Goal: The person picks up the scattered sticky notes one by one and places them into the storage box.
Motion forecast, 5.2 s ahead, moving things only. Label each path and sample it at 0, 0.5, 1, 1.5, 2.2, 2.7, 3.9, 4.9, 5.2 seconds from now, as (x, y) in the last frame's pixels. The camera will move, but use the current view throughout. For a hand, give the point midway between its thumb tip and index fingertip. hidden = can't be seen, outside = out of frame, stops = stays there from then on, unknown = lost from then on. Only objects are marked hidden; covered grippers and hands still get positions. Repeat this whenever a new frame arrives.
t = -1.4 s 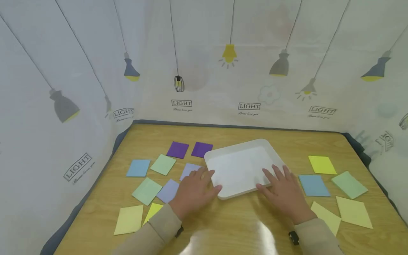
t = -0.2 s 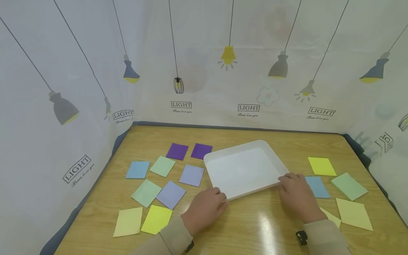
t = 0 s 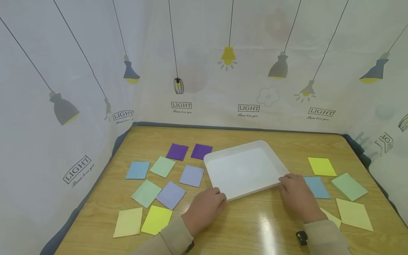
pale yellow sticky note pad: (330, 219) (330, 219) (330, 219) (330, 219) (330, 219) (330, 219) (330, 219) (321, 221) (322, 221)
left hand: (225, 199) (223, 198) (218, 197) (212, 196) (211, 198) stops
right hand: (277, 180) (278, 184) (275, 191) (270, 198) (270, 201) (270, 202) (301, 197) (313, 205) (313, 206)

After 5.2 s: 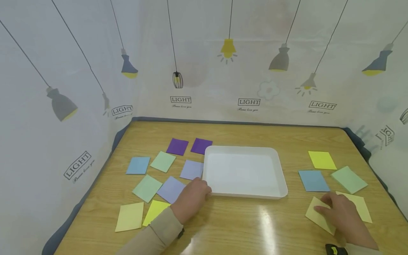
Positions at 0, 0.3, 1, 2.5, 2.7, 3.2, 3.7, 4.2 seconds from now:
pale yellow sticky note pad: (321, 215) (321, 216) (320, 214) (304, 184) (298, 181) (283, 179) (273, 180) (269, 182)
right hand: (313, 199) (311, 198) (316, 194) (296, 169) (291, 167) (276, 165) (265, 167) (261, 170)

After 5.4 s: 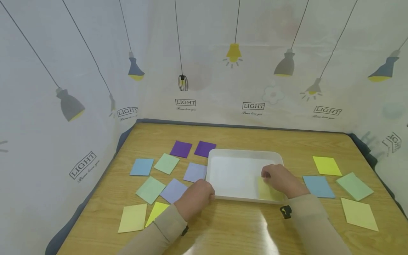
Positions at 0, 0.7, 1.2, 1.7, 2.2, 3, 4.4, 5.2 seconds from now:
right hand: (261, 176) (261, 179) (262, 178) (265, 178) (271, 178) (288, 180) (326, 189) (338, 196)

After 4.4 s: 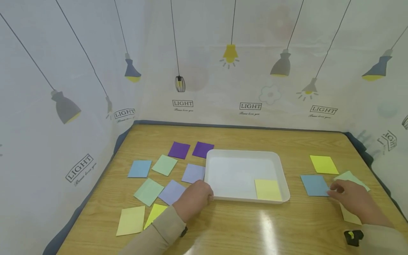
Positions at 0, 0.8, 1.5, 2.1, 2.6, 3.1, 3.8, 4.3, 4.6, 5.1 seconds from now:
pale yellow sticky note pad: (351, 214) (355, 212) (355, 212) (355, 213) (355, 212) (355, 211) (348, 205) (339, 196) (327, 192) (313, 184)
right hand: (323, 188) (335, 195) (336, 195) (334, 195) (336, 193) (336, 193) (333, 185) (325, 178) (314, 174) (302, 169)

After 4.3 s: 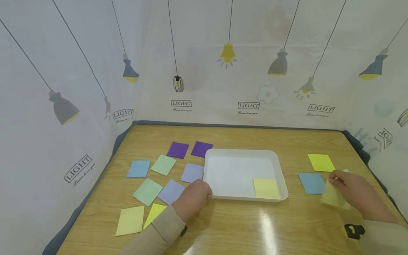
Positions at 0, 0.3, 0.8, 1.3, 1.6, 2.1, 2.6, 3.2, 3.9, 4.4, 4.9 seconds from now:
pale yellow sticky note pad: (336, 194) (324, 189) (311, 182) (298, 178) (287, 177) (273, 182) (267, 186) stops
right hand: (323, 176) (312, 172) (299, 168) (286, 164) (275, 162) (262, 167) (258, 173) (257, 176) (258, 177) (261, 174) (275, 171)

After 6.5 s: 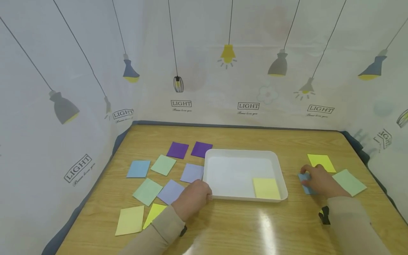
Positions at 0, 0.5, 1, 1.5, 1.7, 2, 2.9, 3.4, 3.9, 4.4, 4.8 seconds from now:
blue sticky note pad: (310, 184) (311, 185) (313, 187) (308, 181) (304, 178) (298, 173) (255, 174) (245, 184) (243, 187) stops
right hand: (297, 175) (298, 175) (299, 172) (293, 165) (291, 162) (286, 158) (246, 161) (236, 169) (235, 174) (237, 173) (238, 172)

